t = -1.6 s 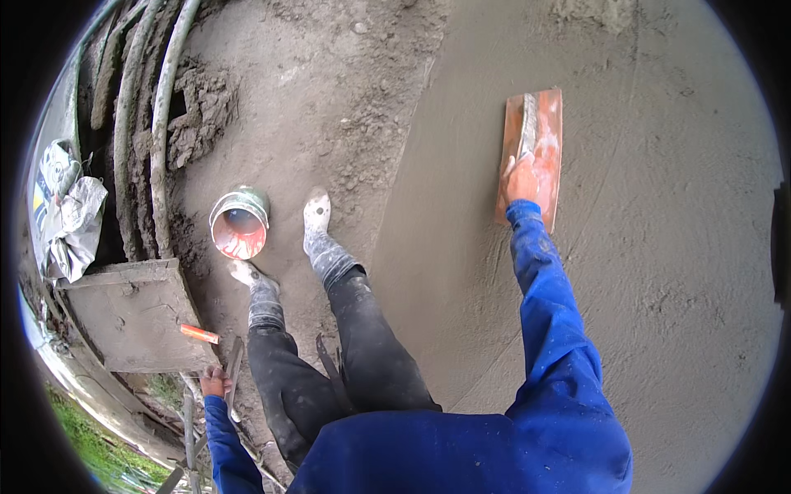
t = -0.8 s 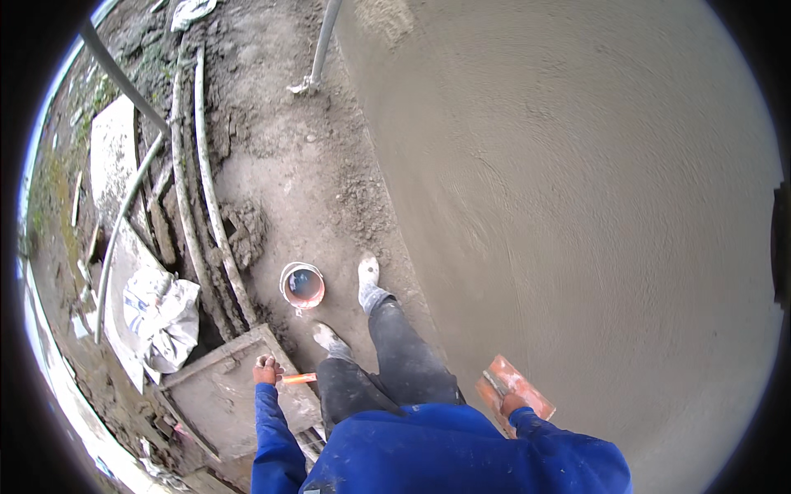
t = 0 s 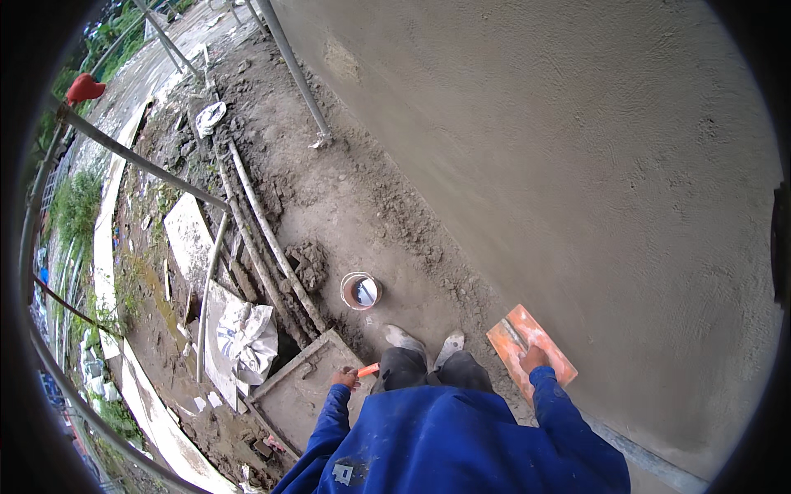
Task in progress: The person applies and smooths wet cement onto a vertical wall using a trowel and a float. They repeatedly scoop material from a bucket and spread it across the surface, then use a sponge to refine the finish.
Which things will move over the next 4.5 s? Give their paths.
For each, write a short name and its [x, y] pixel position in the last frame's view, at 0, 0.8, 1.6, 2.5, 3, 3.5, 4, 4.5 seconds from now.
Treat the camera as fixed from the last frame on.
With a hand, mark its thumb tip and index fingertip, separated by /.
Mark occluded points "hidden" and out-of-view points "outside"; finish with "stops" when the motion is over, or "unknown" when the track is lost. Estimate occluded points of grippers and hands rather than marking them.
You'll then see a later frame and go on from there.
orange rectangular plastering float: [531, 353] [501, 229] [506, 177] [496, 170] [529, 260] [513, 294] [368, 198] [528, 385]
left hand: [355, 370]/[356, 370] [329, 347]/[330, 350] [340, 357]/[341, 359] [359, 366]/[359, 368] [341, 364]/[342, 366] [327, 334]/[328, 334] [331, 376]/[330, 375] [303, 397]/[303, 397]
right hand: [518, 356]/[531, 342] [490, 259]/[495, 255] [491, 202]/[506, 193] [488, 190]/[498, 184] [514, 280]/[527, 274] [497, 315]/[511, 300] [382, 230]/[383, 212] [509, 362]/[517, 362]

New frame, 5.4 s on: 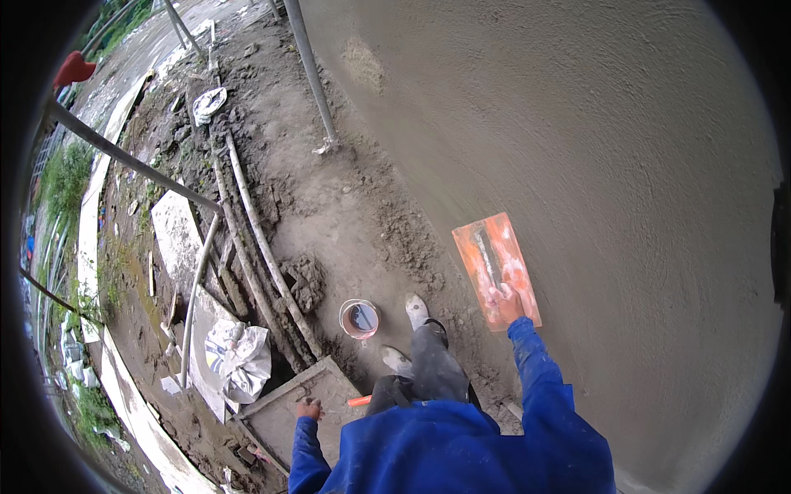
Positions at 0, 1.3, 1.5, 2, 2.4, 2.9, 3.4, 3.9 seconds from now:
orange rectangular plastering float: [496, 272] [516, 228] [482, 182] [527, 215] [508, 228] [476, 184] [567, 257] [499, 192]
left hand: [317, 402]/[316, 402] [365, 414]/[367, 416] [353, 398]/[355, 399] [372, 416]/[374, 417] [351, 393]/[353, 394] [362, 398]/[364, 400] [373, 410]/[374, 412] [343, 370]/[345, 370]
right hand: [490, 291]/[494, 290] [501, 240]/[511, 239] [471, 199]/[481, 201] [512, 229]/[522, 229] [493, 243]/[507, 232] [467, 198]/[479, 200] [559, 274]/[569, 262] [488, 201]/[498, 196]

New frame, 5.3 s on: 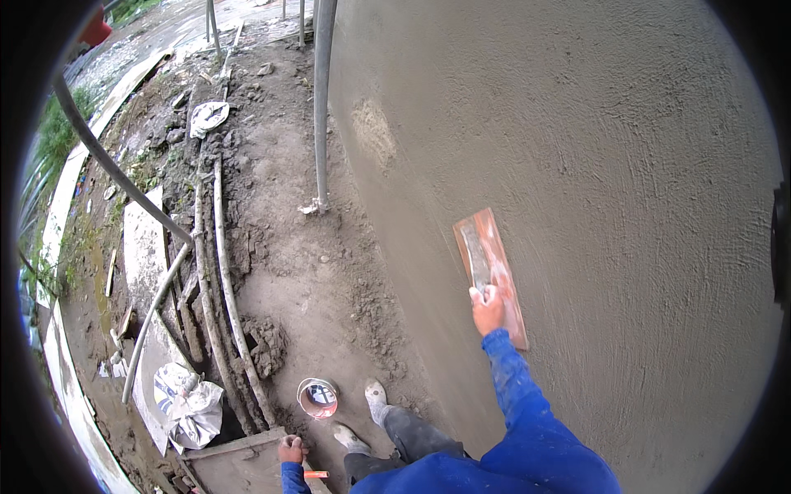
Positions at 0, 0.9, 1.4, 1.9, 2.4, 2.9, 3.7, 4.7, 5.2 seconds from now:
orange rectangular plastering float: [491, 279] [475, 269] [509, 289] [504, 75] [481, 218] [464, 149] [496, 291] [547, 365] [486, 299]
left hand: [297, 440]/[297, 440] [420, 298]/[417, 290] [507, 301]/[505, 306] [490, 43]/[487, 57] [469, 200]/[469, 211] [458, 122]/[457, 134] [497, 312]/[487, 293] [537, 384]/[533, 362] [488, 305]/[480, 287]
right hand: [472, 287]/[484, 286] [451, 288]/[466, 279] [498, 334]/[512, 319] outside [456, 447]/[455, 445] outside [448, 473]/[445, 471] [431, 474]/[429, 474] [419, 482]/[416, 482]

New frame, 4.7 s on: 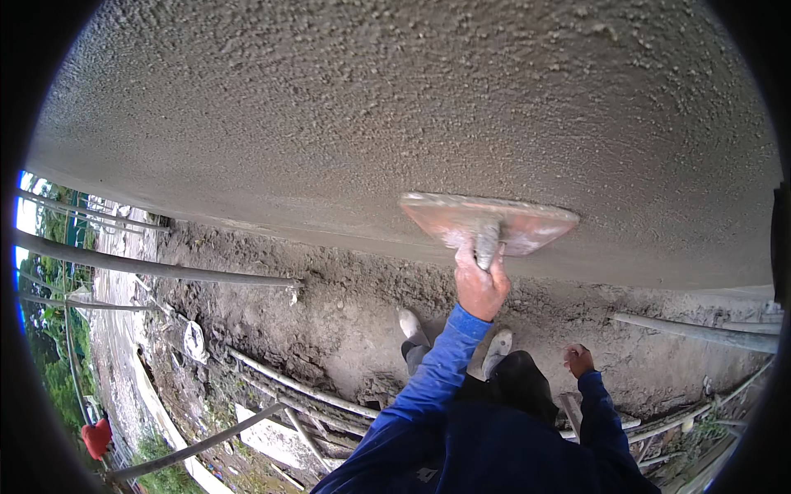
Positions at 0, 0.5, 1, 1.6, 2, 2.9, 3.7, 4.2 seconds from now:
orange rectangular plastering float: [488, 224] [394, 231] [143, 178] [437, 222] [592, 261] [266, 284] [377, 435] [314, 411]
left hand: [500, 249]/[470, 238] [398, 235]/[381, 229] [128, 181]/[128, 187] [464, 239]/[438, 238] [589, 288]/[591, 265] [273, 294]/[263, 292] [374, 437]/[376, 442] [322, 411]/[320, 415]
right hand: [567, 351]/[566, 351] [566, 367]/[565, 366] [545, 366]/[545, 369] [568, 350]/[567, 345] [573, 357]/[571, 358] [525, 335]/[521, 333] [407, 286]/[412, 285] [376, 294]/[384, 302]

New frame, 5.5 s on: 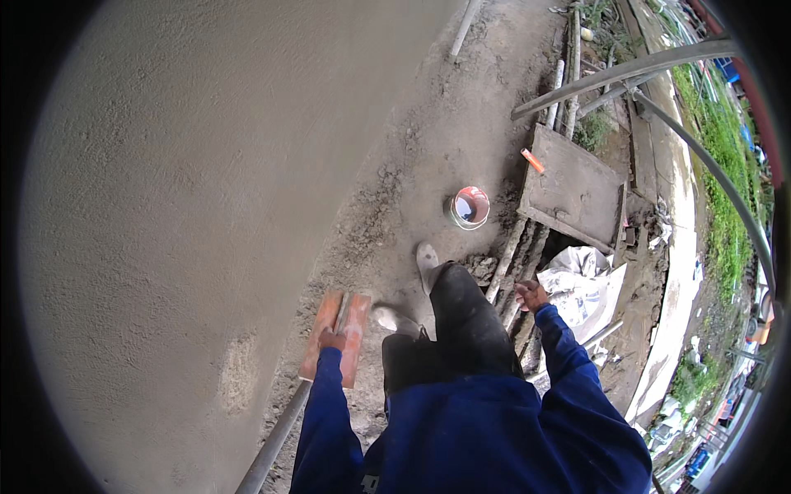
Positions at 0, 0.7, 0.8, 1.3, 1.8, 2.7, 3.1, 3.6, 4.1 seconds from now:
orange rectangular plastering float: [335, 338] [390, 260] [397, 244] [429, 188] [437, 218] [351, 359] [372, 442] outside outside
small plastic bucket with wire handle: [468, 207] [468, 207] [468, 207] [468, 207] [459, 223] [390, 318] [373, 393] [356, 479] [349, 474]
pointed trowel with orange handle: [540, 170] [540, 170] [540, 170] [540, 170] [537, 177] [463, 252] [422, 242] [357, 277] [390, 367]
left hand: [344, 333]/[330, 332] [383, 282]/[389, 274] [392, 266]/[397, 264] [451, 214]/[432, 215] [443, 228]/[434, 236] [378, 337]/[373, 341] [373, 413]/[379, 412] [379, 489]/[380, 486] [356, 487]/[362, 484]
right hand: [514, 283]/[514, 283] [480, 231]/[483, 234] [485, 212]/[487, 216] [527, 164]/[518, 180] [536, 172]/[530, 171] [461, 275]/[464, 276] [437, 262]/[440, 253] [371, 284]/[376, 275] [408, 383]/[409, 373]

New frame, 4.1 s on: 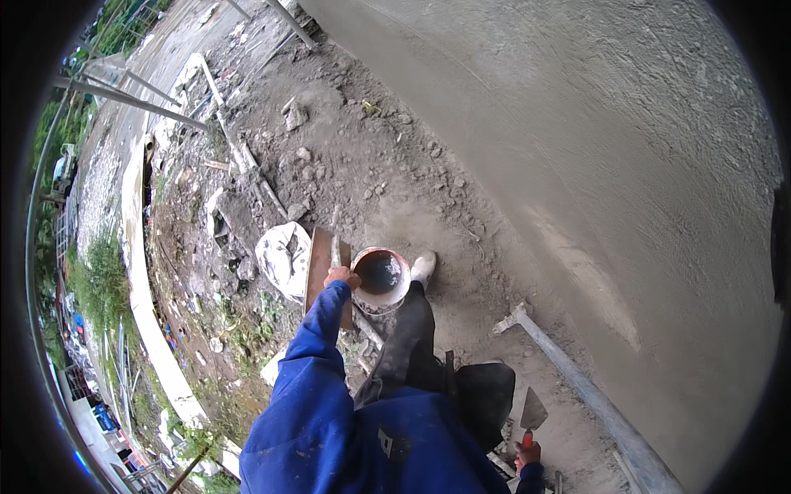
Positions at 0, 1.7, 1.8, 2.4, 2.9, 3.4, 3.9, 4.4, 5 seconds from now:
orange rectangular plastering float: [329, 277] [331, 176] [329, 178] [371, 167] stops
small plastic bucket with wire handle: [379, 278] [321, 203] [324, 202] hidden hidden hidden hidden hidden [439, 275]
pointed trowel with orange handle: [529, 430] [504, 258] [508, 260] [560, 291] [521, 260] [518, 266] [519, 253] [554, 263] [629, 335]
left hand: [353, 275]/[348, 276] [337, 159]/[340, 153] [338, 158]/[340, 152] [487, 230]/[496, 225] [496, 257]/[503, 254] [501, 264]/[502, 260] [501, 252]/[510, 241] [536, 258]/[544, 246] [620, 326]/[626, 319]
right hand: [515, 444]/[522, 447] [497, 280]/[508, 278] [499, 281]/[510, 280] [541, 286]/[544, 281] [504, 297]/[522, 288] [579, 380]/[590, 377] [585, 374]/[590, 373] [577, 353]/[579, 357] [570, 351]/[578, 358]

